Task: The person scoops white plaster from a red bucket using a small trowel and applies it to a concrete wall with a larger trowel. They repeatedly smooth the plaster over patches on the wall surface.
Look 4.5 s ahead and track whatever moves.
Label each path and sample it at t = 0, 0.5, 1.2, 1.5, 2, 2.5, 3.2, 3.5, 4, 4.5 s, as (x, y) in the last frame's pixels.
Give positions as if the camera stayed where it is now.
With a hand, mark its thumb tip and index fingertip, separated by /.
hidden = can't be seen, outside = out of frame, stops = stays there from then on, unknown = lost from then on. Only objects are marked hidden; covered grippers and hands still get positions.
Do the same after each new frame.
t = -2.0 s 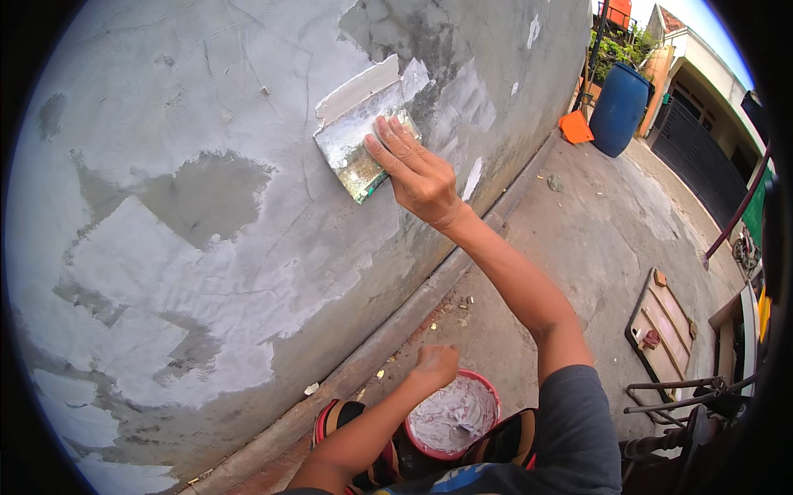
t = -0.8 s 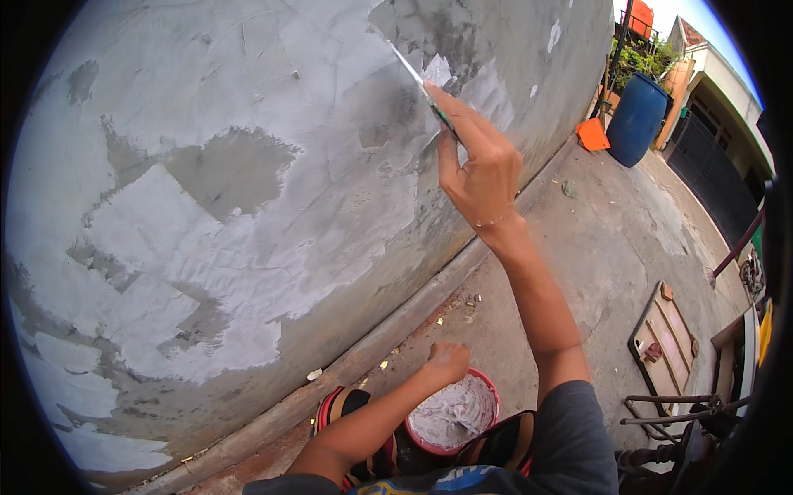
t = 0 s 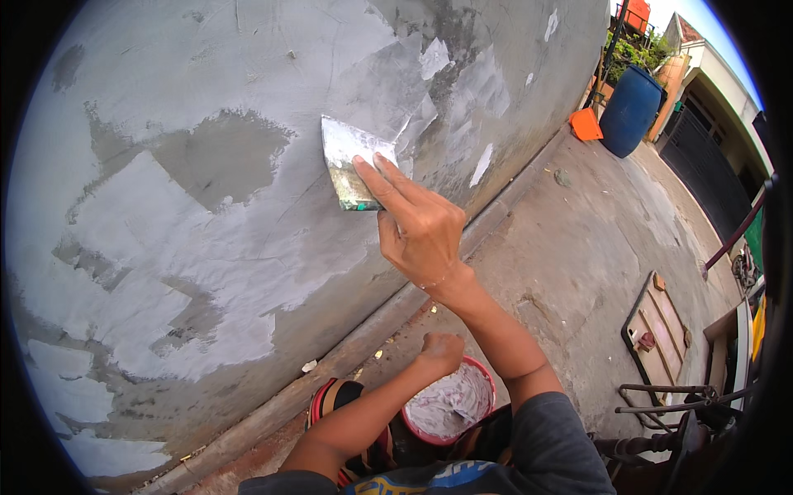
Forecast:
wide metal plastering scraper: (357, 162) (427, 113) (420, 57) (437, 123) (428, 109) (449, 82) (370, 90) outside (439, 80) (438, 45)
right hand: (395, 198)/(362, 156) (456, 157)/(439, 116) (447, 100)/(424, 56) (478, 135)/(451, 104) (463, 120)/(429, 98) (492, 101)/(457, 71) (417, 106)/(378, 68) outside (481, 76)/(434, 63) (478, 51)/(434, 40)

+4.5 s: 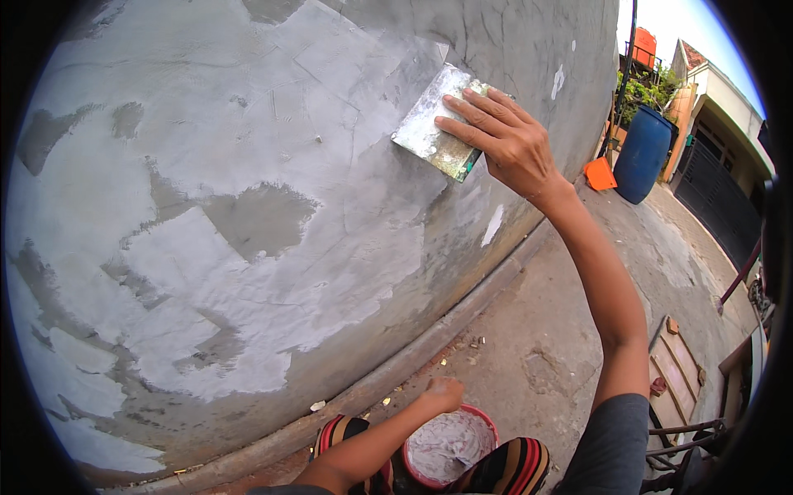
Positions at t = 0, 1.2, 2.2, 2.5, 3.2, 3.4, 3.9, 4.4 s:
wide metal plastering scraper: (446, 123) (372, 68) (444, 63) (374, 137) (349, 180) (404, 86) (339, 144) (483, 110)
right hand: (482, 127)/(442, 120) (397, 121)/(384, 74) (452, 107)/(438, 64) (433, 155)/(413, 115) (389, 216)/(364, 179) (408, 122)/(411, 92) (371, 174)/(358, 138) (509, 125)/(495, 117)

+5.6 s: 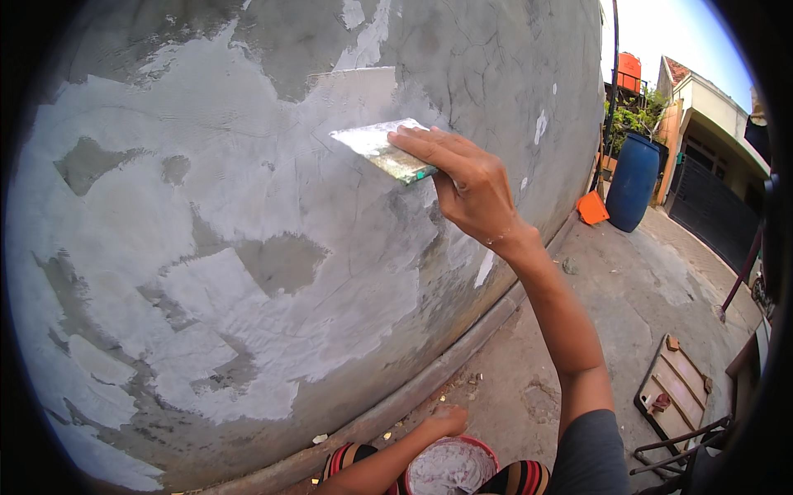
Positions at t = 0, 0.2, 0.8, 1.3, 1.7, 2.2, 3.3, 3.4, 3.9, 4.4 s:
wide metal plastering scraper: (387, 148) (420, 36) (323, 164) (365, 136) (382, 73) (400, 86) (373, 112) (404, 90) (439, 190) (479, 336)
left hand: (460, 426)/(457, 422) (469, 427)/(463, 423) (467, 427)/(464, 421) (467, 427)/(462, 422) (468, 428)/(464, 424) (468, 427)/(466, 421) (468, 425)/(464, 420) (470, 425)/(465, 419) (463, 393)/(453, 393) (493, 381)/(490, 373)
right hand: (434, 162)/(394, 131) (454, 67)/(429, 34) (372, 186)/(339, 154) (411, 150)/(369, 127) (425, 112)/(393, 75) (400, 126)/(390, 92) (373, 137)/(373, 121) (404, 101)/(397, 94) (460, 195)/(445, 180) (489, 335)/(482, 332)

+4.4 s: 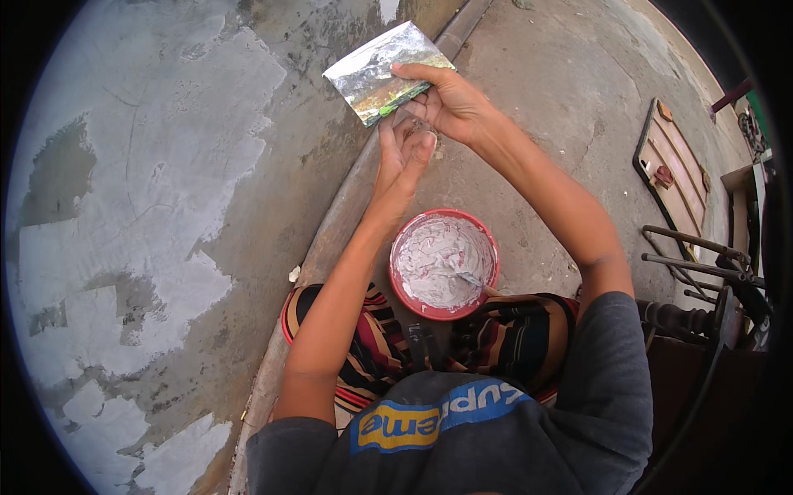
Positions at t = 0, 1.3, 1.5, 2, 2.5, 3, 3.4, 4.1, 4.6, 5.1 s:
wide metal plastering scraper: (387, 73) (378, 146) (354, 134) (394, 55) (285, 52) (320, 28) (276, 73) (293, 20) (300, 10) (323, 19)
red plaster bucket: (444, 264) (455, 220) stops
left hand: (429, 132)/(429, 122) (376, 152)/(377, 148) (366, 140)/(362, 134) (328, 141)/(312, 145) (301, 186)/(278, 158) (331, 194)/(303, 172) (330, 203)/(304, 179) (353, 216)/(333, 197) (355, 224)/(340, 207) (354, 230)/(343, 215)
right hand: (397, 67)/(392, 67) (469, 175)/(475, 164) (407, 166)/(400, 156) (390, 65)/(381, 56) (281, 88)/(280, 37) (327, 58)/(309, 25) (309, 81)/(284, 47) (300, 57)/(288, 20) (294, 42)/(286, 6) (317, 54)/(310, 20)

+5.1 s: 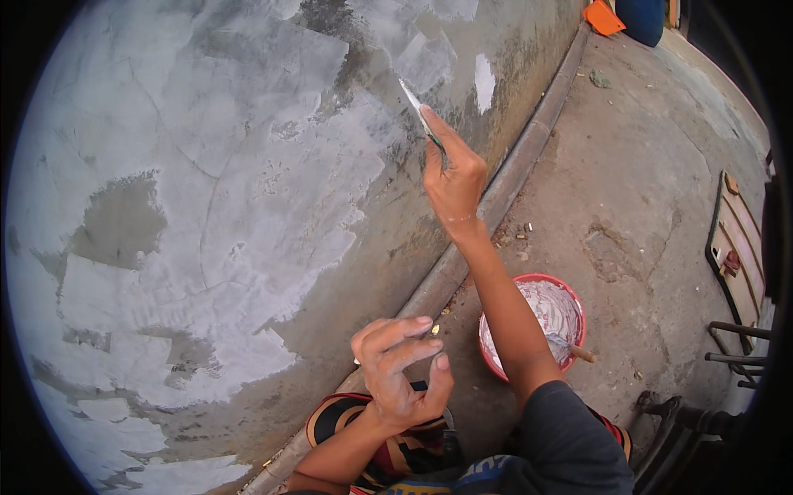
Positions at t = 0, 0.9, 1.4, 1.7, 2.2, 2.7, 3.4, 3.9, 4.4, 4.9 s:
wide metal plastering scraper: (423, 116) (432, 147) (423, 125) (380, 185) (359, 203) (410, 139) (364, 213) (358, 251) (366, 218) (368, 234)
left hand: (438, 355)/(431, 345) (471, 357)/(475, 342) (467, 352)/(473, 336) (471, 352)/(477, 336) (483, 353)/(486, 340) (486, 359)/(495, 343) (484, 362)/(494, 349) (492, 359)/(504, 343) (491, 361)/(504, 346) (499, 365)/(512, 350)
right hand: (415, 154)/(409, 117) (439, 159)/(433, 135) (434, 149)/(423, 114) (395, 213)/(374, 180) (362, 225)/(348, 190) (433, 168)/(412, 134) (387, 233)/(349, 206) (364, 268)/(342, 246) (386, 240)/(351, 215) (377, 256)/(355, 229)

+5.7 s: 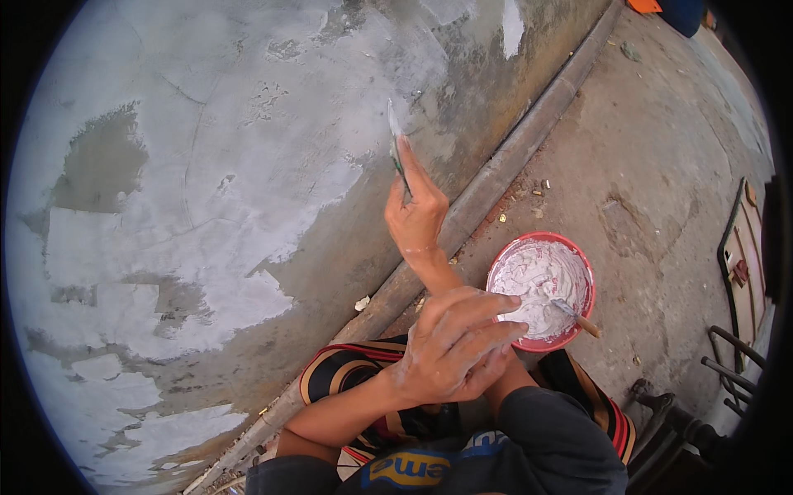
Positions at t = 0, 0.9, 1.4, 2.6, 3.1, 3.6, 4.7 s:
wide metal plastering scraper: (398, 147) (339, 202) (359, 191) (392, 204) (364, 229) (366, 190) (392, 204)
left hand: (499, 342)/(516, 324) (504, 341)/(523, 329) (495, 344)/(515, 332) (500, 342)/(523, 331) (515, 339)/(533, 326) (518, 341)/(537, 326) (519, 344)/(543, 328)
right hand: (401, 179)/(404, 138) (352, 231)/(338, 198) (384, 223)/(368, 186) (413, 210)/(373, 208) (385, 237)/(361, 212) (379, 224)/(365, 181) (416, 216)/(385, 191)

